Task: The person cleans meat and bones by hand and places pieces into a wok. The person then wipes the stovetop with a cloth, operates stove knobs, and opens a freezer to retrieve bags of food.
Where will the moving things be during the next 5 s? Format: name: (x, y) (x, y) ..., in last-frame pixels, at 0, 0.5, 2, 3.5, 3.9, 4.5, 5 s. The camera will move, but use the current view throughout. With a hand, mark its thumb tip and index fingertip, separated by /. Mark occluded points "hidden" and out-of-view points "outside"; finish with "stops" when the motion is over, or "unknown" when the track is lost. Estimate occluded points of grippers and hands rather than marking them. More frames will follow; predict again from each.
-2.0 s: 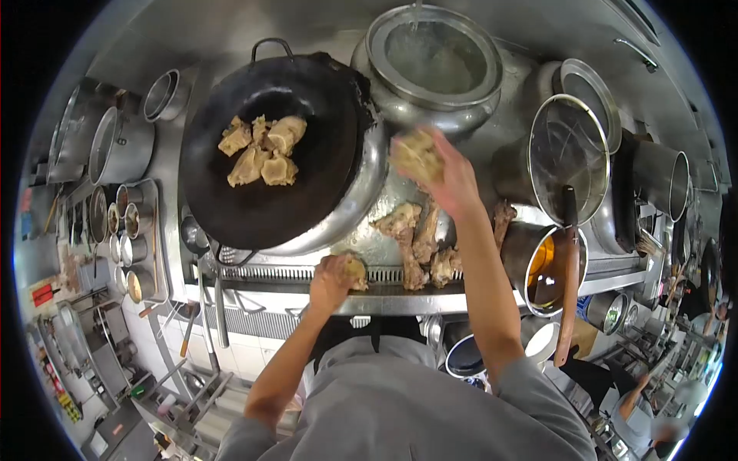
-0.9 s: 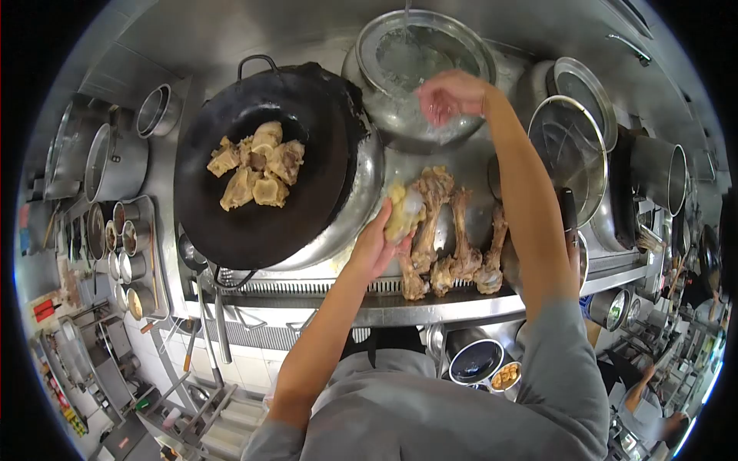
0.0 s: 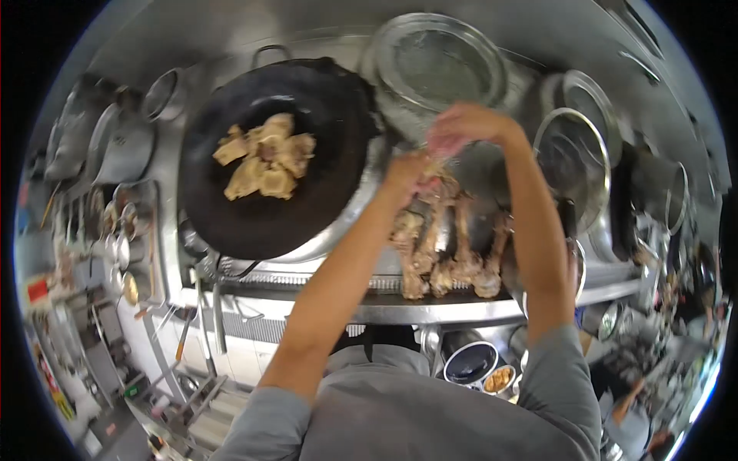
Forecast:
yellowish meat chunk: (431, 168) (372, 129) hidden hidden hidden hidden hidden
small round meaty bone chunk: (442, 277) (442, 277) (461, 188) (460, 158) (457, 177) (463, 155) (369, 170)
left hand: (430, 152)/(432, 154) (364, 144)/(359, 113) (432, 71)/(422, 61) (468, 146)/(473, 134) (466, 143)/(473, 135) (476, 143)/(470, 136) (449, 216)/(460, 184)
right hand: (434, 132)/(431, 138) (490, 260)/(494, 249) (481, 201)/(478, 181) (477, 153)/(457, 147) (477, 171)/(460, 165) (481, 155)/(468, 144) (472, 191)/(449, 174)

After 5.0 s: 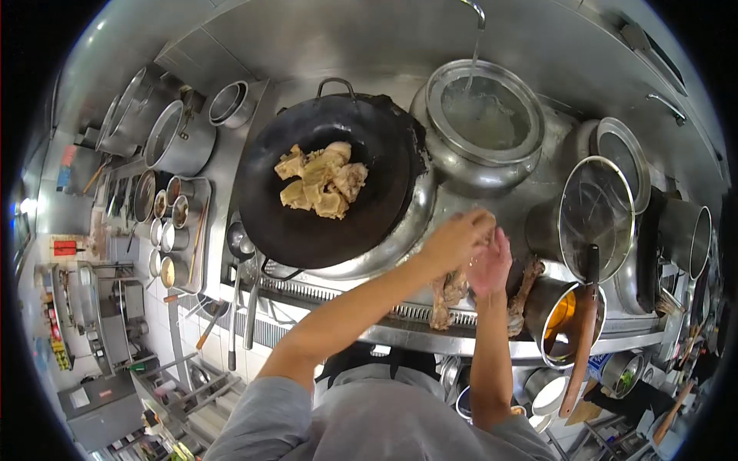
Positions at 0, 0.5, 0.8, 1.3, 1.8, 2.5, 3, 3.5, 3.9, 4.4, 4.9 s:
small round meaty bone chunk: (411, 203) (313, 214) (309, 217) (303, 221) stops
long bone with large knobby joint: (489, 263) (489, 263) (481, 251) (504, 233) (512, 237) (503, 239) (488, 233) (480, 227) stops
left hand: (480, 252)/(492, 223) (313, 232)/(308, 214) (363, 217)/(360, 199) (482, 121)/(472, 118) (485, 224)/(491, 192) (486, 226)/(484, 194) (483, 229)/(477, 215) (470, 218)/(472, 206) (466, 218)/(469, 202) (481, 230)/(470, 207) (477, 226)/(466, 204)
right hand: (502, 230)/(483, 214) (501, 281)/(510, 272) (465, 256)/(483, 245) (502, 229)/(474, 226) (506, 235)/(481, 228) (492, 233)/(474, 241) (506, 140)/(513, 136) (497, 142)/(501, 148) (490, 156)/(494, 169) (487, 216)/(494, 197) (480, 222)/(493, 197)

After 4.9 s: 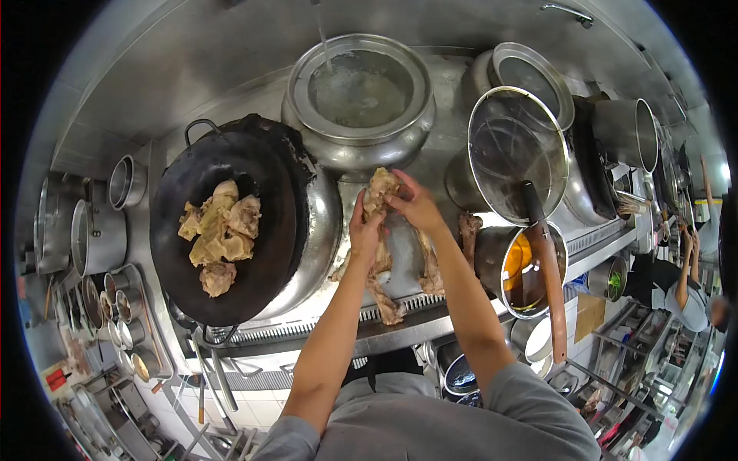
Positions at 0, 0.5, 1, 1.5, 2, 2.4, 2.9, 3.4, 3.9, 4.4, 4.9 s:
long bone with large knobby joint: (379, 213) (378, 214) (375, 205) (379, 216) (383, 218) (385, 224) (382, 222) (384, 211) (382, 211) (374, 199) (369, 203)
left hand: (386, 212)/(368, 192) (390, 214)/(372, 194) (389, 202)/(373, 187) (374, 190)/(376, 195) (382, 190)/(386, 205) (386, 186)/(392, 194) (369, 197)/(385, 208) (370, 185)/(386, 193) (367, 186)/(382, 188) (370, 189)/(372, 184) (382, 212)/(352, 188)
right hand: (389, 206)/(395, 173) (381, 90)/(387, 79) (373, 147)/(369, 143) (368, 150)/(375, 163) (374, 99)/(385, 100) (389, 183)/(388, 178) (372, 104)/(382, 99) (390, 177)/(387, 159) (390, 195)/(395, 166) (367, 117)/(375, 131) (395, 195)/(380, 203)

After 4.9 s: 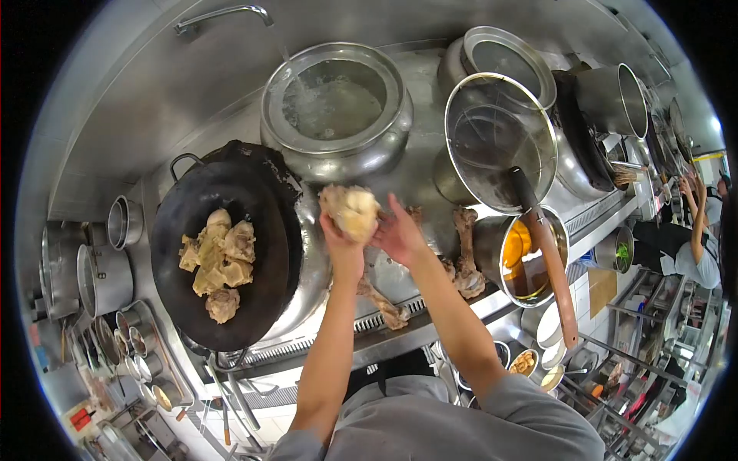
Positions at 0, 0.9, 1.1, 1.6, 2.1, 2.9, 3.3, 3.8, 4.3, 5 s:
long bone with large knobby joint: (355, 214) (384, 224) (383, 215) (384, 240) (386, 232) (391, 215) (381, 205) (286, 208) (223, 249) (226, 237)
long bone with flared end: (416, 219) (416, 219) (416, 219) (416, 219) (416, 219) (416, 219) (416, 219) (416, 219) (416, 219) (385, 209)
left hand: (369, 221)/(337, 201) (363, 140)/(359, 154) (356, 176)/(360, 160) (369, 211)/(379, 197) (373, 153)/(369, 156) (348, 117)/(345, 112) (369, 187)/(365, 183) (255, 275)/(248, 253) (251, 272)/(233, 251) (332, 104)/(321, 109)
right hand: (382, 201)/(368, 211) (378, 227)/(380, 203) (375, 220)/(376, 193) (373, 242)/(369, 215) (378, 237)/(379, 211) (373, 201)/(385, 184) (366, 182)/(363, 170) (283, 197)/(290, 180) (354, 217)/(367, 194) (375, 188)/(373, 190)

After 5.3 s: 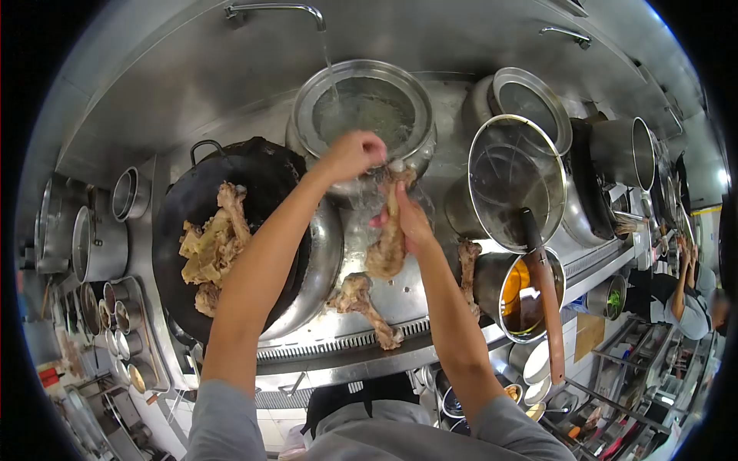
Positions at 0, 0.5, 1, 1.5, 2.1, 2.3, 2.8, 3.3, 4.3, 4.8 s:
long bone with flared end: (392, 224) (400, 227) (404, 238) (405, 235) (376, 227) (363, 228) (365, 211) (363, 223) (338, 233) (377, 222)
left hand: (383, 155)/(379, 152) (399, 188)/(398, 172) (409, 206)/(407, 200) (379, 147)/(368, 154) (394, 258)/(385, 236) (382, 254)/(380, 232) (390, 234)/(380, 212) (394, 236)/(381, 223) (372, 222)/(366, 215) (390, 218)/(382, 210)
right hand: (402, 184)/(380, 190) (412, 189)/(394, 206) (426, 199)/(401, 212) (428, 194)/(394, 200) (376, 185)/(375, 189) (369, 125)/(383, 125) (385, 222)/(387, 218) (396, 246)/(397, 222) (380, 125)/(385, 123) (400, 218)/(395, 214)

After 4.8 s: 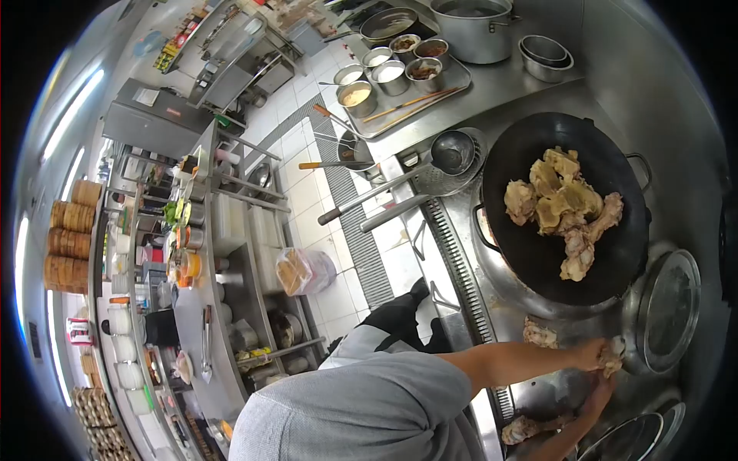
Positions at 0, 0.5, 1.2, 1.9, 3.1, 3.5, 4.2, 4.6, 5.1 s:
long bone with flared end: (609, 358) (602, 355) (596, 350) (606, 352) (600, 252) stops
long brownish bone: (536, 426) (536, 426) (536, 426) (536, 426) (591, 379) (596, 374) (613, 377) (620, 379) (593, 373)
left hand: (608, 365)/(610, 354) (608, 363)/(613, 365) (589, 366)/(603, 366) (606, 366)/(608, 363) (678, 305)/(682, 290) (639, 368)/(637, 355) (657, 349)/(654, 339) (630, 360)/(626, 347) (593, 364)/(603, 337)
right hand: (602, 368)/(603, 361) (596, 368)/(603, 356) (655, 353)/(663, 348) (581, 409)/(589, 407) (593, 378)/(599, 377) (606, 367)/(613, 369) (628, 363)/(624, 361) (629, 372)/(628, 372) (590, 390)/(590, 382)

